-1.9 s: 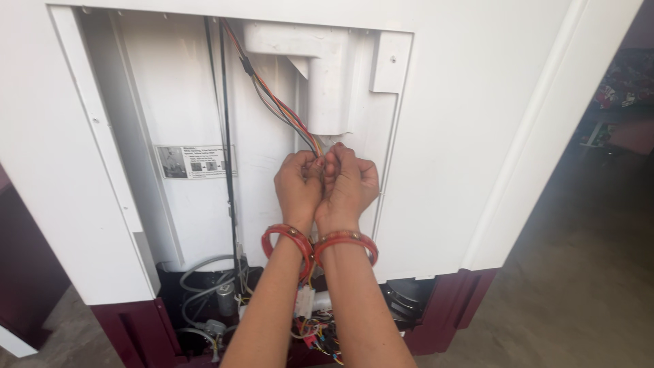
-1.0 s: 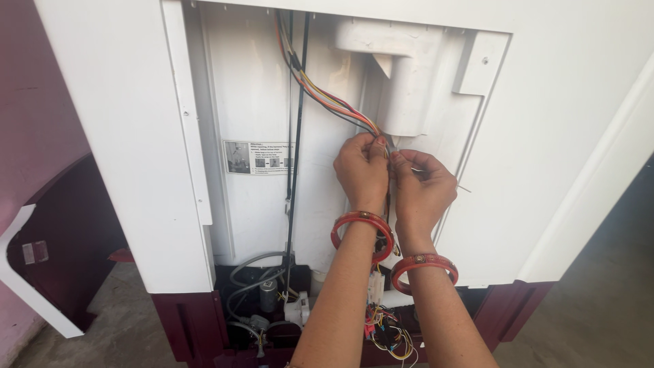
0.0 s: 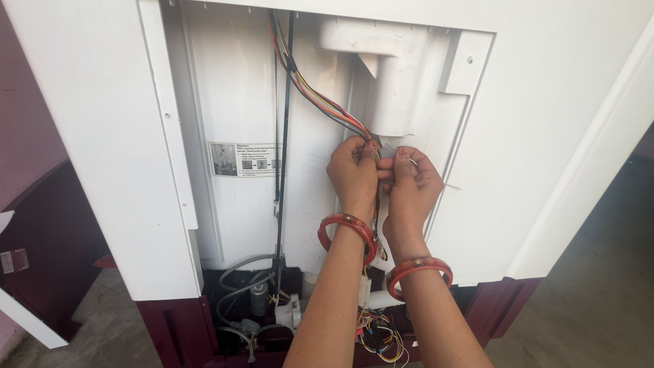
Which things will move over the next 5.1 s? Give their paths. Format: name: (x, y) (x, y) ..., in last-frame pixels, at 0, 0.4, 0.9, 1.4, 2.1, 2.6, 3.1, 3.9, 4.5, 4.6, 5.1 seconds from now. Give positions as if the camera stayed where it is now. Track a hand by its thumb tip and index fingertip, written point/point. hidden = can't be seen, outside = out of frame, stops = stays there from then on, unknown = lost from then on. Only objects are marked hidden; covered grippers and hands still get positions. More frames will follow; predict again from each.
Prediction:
multicolored wire harness: (370, 137) (369, 137) (370, 136) (372, 138) (378, 141) (377, 144) (379, 145) (380, 146) (379, 143) (380, 143) (368, 142)
white twist tie: (414, 163) (412, 160) (414, 157) (415, 153) (414, 156) (401, 151) (403, 142) (400, 142) (398, 144) stops
left hand: (373, 144)/(375, 143) (373, 144)/(374, 145) (372, 143)/(374, 145) (374, 146)/(376, 145) (382, 147)/(380, 138) (380, 149)/(380, 140) (384, 155)/(382, 142) (386, 155)/(385, 149) (382, 149)/(381, 142) (384, 150)/(381, 143) (361, 131)/(360, 124)
right hand: (401, 151)/(394, 151) (400, 149)/(392, 149) (403, 143)/(396, 144) (398, 139)/(398, 139) (392, 144)/(392, 145) (394, 147)/(396, 146) (400, 152)/(406, 150) (406, 146)/(407, 149) (398, 144)/(396, 148) (398, 140)/(398, 150) (381, 173)/(412, 172)

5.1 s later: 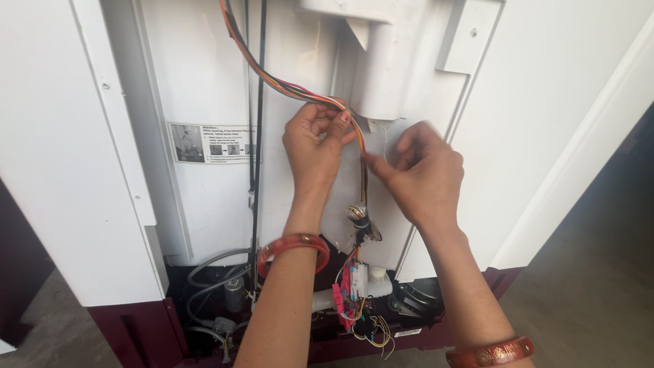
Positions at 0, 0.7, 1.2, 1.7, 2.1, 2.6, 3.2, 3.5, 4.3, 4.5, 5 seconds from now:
white twist tie: (382, 129) (382, 129) (382, 129) (382, 129) (382, 129) (396, 131) (392, 128) (390, 126) (393, 122) (399, 122) (398, 124)
left hand: (347, 112)/(345, 103) (365, 143)/(362, 141) (355, 128)/(351, 126) (367, 129)/(361, 123) (361, 136)/(354, 129) (368, 148)/(362, 140) (365, 139)/(357, 123) (363, 139)/(355, 122) (380, 143)/(370, 127) (381, 145)/(367, 126) (384, 151)/(364, 121)
right hand: (369, 159)/(403, 159) (365, 146)/(369, 145) (357, 173)/(366, 167) (353, 180)/(365, 155) (366, 168)/(374, 153) (394, 144)/(405, 126) (399, 147)/(399, 135) (402, 145)/(398, 133) (392, 138)/(391, 131) (390, 134)/(391, 131) (390, 131)/(391, 132)

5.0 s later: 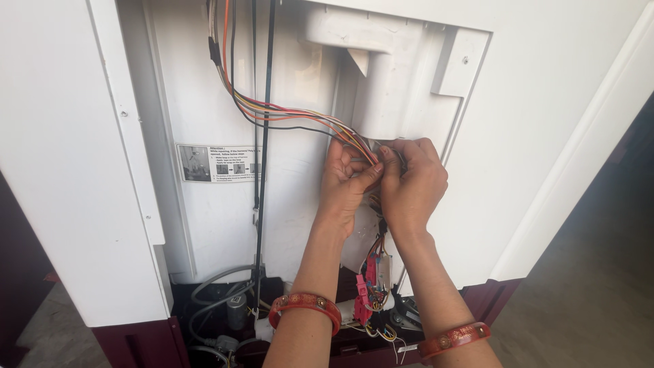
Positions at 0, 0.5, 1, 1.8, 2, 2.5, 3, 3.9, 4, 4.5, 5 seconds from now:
multicolored wire harness: (364, 149) (358, 148) (360, 148) (361, 146) (360, 147) (368, 146) (368, 143) (370, 144) (368, 145) (375, 145) (368, 137)
white twist tie: (396, 140) (388, 152) (378, 145) (386, 152) (386, 150) (385, 152) (376, 157) (374, 154) (372, 154) (381, 148) (372, 141)
left hand: (383, 165)/(364, 137) (376, 165)/(362, 140) (374, 162)/(364, 143) (371, 158)/(351, 131) (370, 158)/(352, 126) (375, 156)/(367, 163) (374, 153)/(371, 159) (365, 160)/(374, 157) (359, 154)/(373, 150) (371, 153)/(371, 157) (371, 144)/(365, 151)
right hand: (389, 147)/(389, 148) (378, 151)/(386, 147) (382, 146)/(381, 150) (395, 157)/(389, 151) (396, 156)/(389, 155) (388, 161)/(384, 168) (374, 169)/(371, 177) (369, 182)/(352, 172) (367, 179)/(353, 168) (381, 158)/(366, 167) (370, 168)/(367, 161)

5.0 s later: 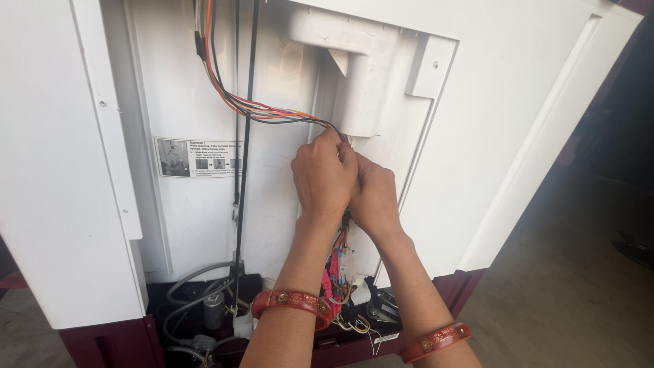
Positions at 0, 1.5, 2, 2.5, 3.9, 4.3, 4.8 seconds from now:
multicolored wire harness: (342, 138) (342, 145) (346, 152) (344, 150) stops
white twist tie: (346, 142) (346, 151) (345, 150) (345, 150) (346, 155) stops
left hand: (345, 145)/(340, 152) (336, 159)/(334, 155) (338, 154)/(335, 154) (340, 156)/(337, 155) (344, 171)/(328, 152) (337, 163)/(335, 174) (341, 165)/(336, 166)
right hand: (344, 167)/(341, 161) (345, 165)/(333, 162) (347, 176)/(361, 176) (358, 169)/(356, 163) (348, 163)/(343, 165) (348, 160)/(344, 162) (353, 161)/(350, 160)

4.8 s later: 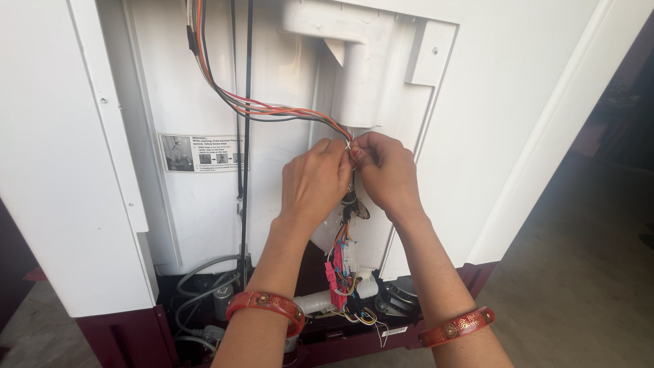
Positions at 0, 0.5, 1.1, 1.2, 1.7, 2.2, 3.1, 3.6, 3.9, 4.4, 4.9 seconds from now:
left hand: (344, 156)/(339, 157) (341, 159)/(337, 154) (350, 157)/(347, 164) (354, 156)/(349, 168) (352, 156)/(349, 166) (352, 156)/(349, 166) (336, 150)/(338, 145) stops
right hand: (356, 151)/(354, 150) (372, 142)/(371, 141) (364, 154)/(365, 158) (360, 153)/(362, 157) (362, 154)/(361, 149) (360, 155)/(358, 150) (355, 145)/(348, 151) (356, 148)/(351, 153) (361, 145)/(359, 148) (358, 147)/(364, 147) (355, 159)/(349, 147)

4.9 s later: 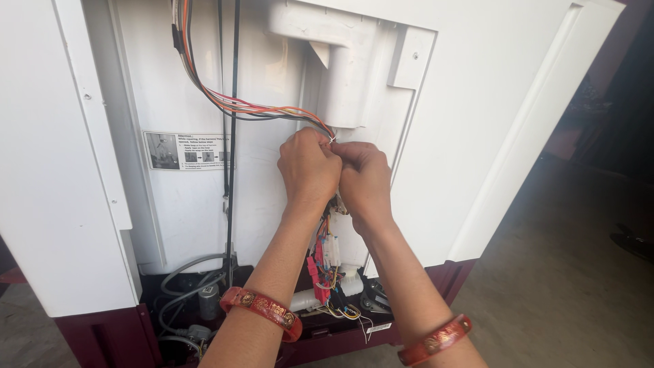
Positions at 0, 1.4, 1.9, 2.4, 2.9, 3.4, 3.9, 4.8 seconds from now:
white twist tie: (332, 140) (336, 141) (334, 145) (338, 145) (335, 144) (332, 151) (332, 147) (331, 153)
left hand: (324, 148)/(325, 145) (327, 150)/(325, 142) (325, 156)/(328, 152) (336, 157)/(334, 159) (338, 169)/(339, 168) (331, 169)/(327, 157) (328, 163)/(325, 164) (319, 159)/(316, 168)
right hand: (338, 159)/(332, 148) (351, 148)/(342, 141) (339, 151)/(345, 152) (352, 154)/(344, 148) (332, 147)/(329, 162) (336, 151)/(330, 155) (337, 154)/(334, 149) (332, 163)/(325, 161)

